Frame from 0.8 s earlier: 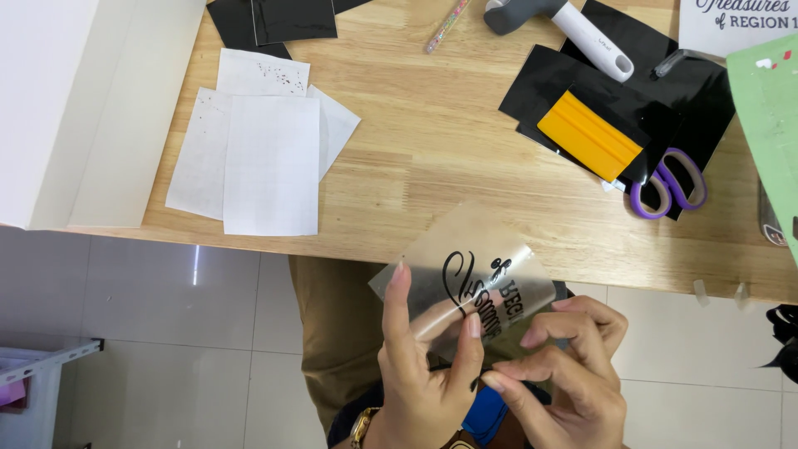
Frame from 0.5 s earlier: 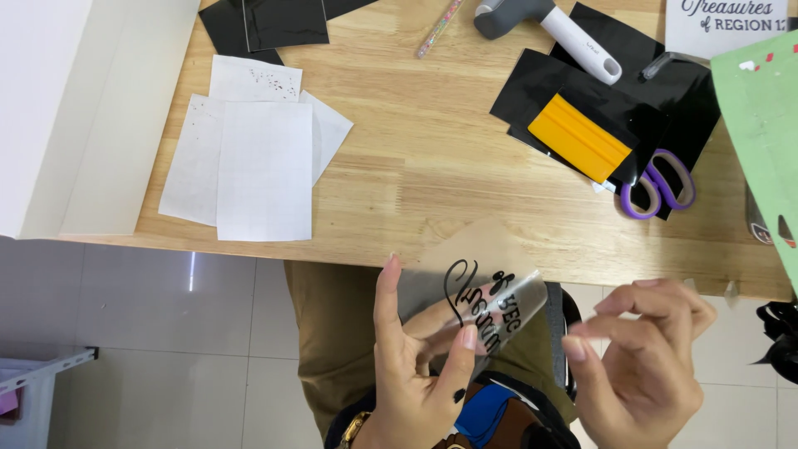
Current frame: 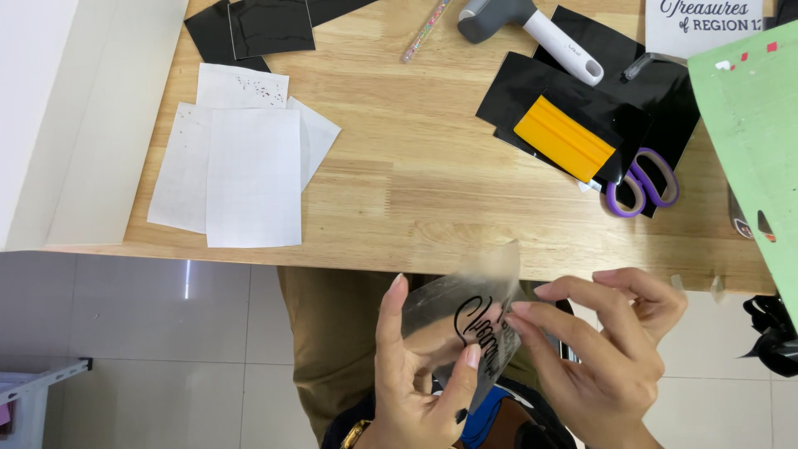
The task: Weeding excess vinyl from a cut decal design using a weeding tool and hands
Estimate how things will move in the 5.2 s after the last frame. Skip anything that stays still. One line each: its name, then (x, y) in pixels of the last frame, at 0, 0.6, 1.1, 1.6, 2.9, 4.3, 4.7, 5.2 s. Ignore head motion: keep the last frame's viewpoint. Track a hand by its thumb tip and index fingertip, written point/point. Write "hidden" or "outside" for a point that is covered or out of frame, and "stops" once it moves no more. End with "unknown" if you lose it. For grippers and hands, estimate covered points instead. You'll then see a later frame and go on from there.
clear transfer sheet with black vinyl lettering: (471, 322) (469, 340) (474, 325) (469, 331) (463, 319) (465, 336) (473, 330) (479, 332)
left hand: (472, 349)/(397, 279) (477, 344)/(380, 267) (475, 348)/(386, 323) (475, 349)/(377, 294) (463, 335)/(376, 294) (469, 349)/(371, 280) (472, 347)/(391, 317) (478, 348)/(405, 335)
right hand: (513, 305)/(520, 309) (494, 335)/(502, 339) (497, 328)/(496, 340) (496, 338)/(495, 339) (489, 387)/(485, 390) (494, 324)/(505, 332) (495, 319)/(499, 325) (501, 317)/(501, 327)

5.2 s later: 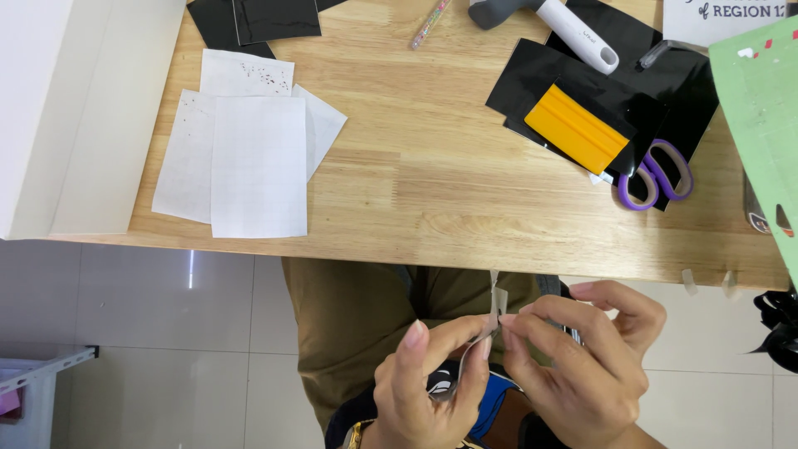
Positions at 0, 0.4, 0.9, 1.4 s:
left hand: (487, 343)/(415, 329) (483, 346)/(400, 311) (482, 341)/(422, 327) (486, 342)/(435, 343)

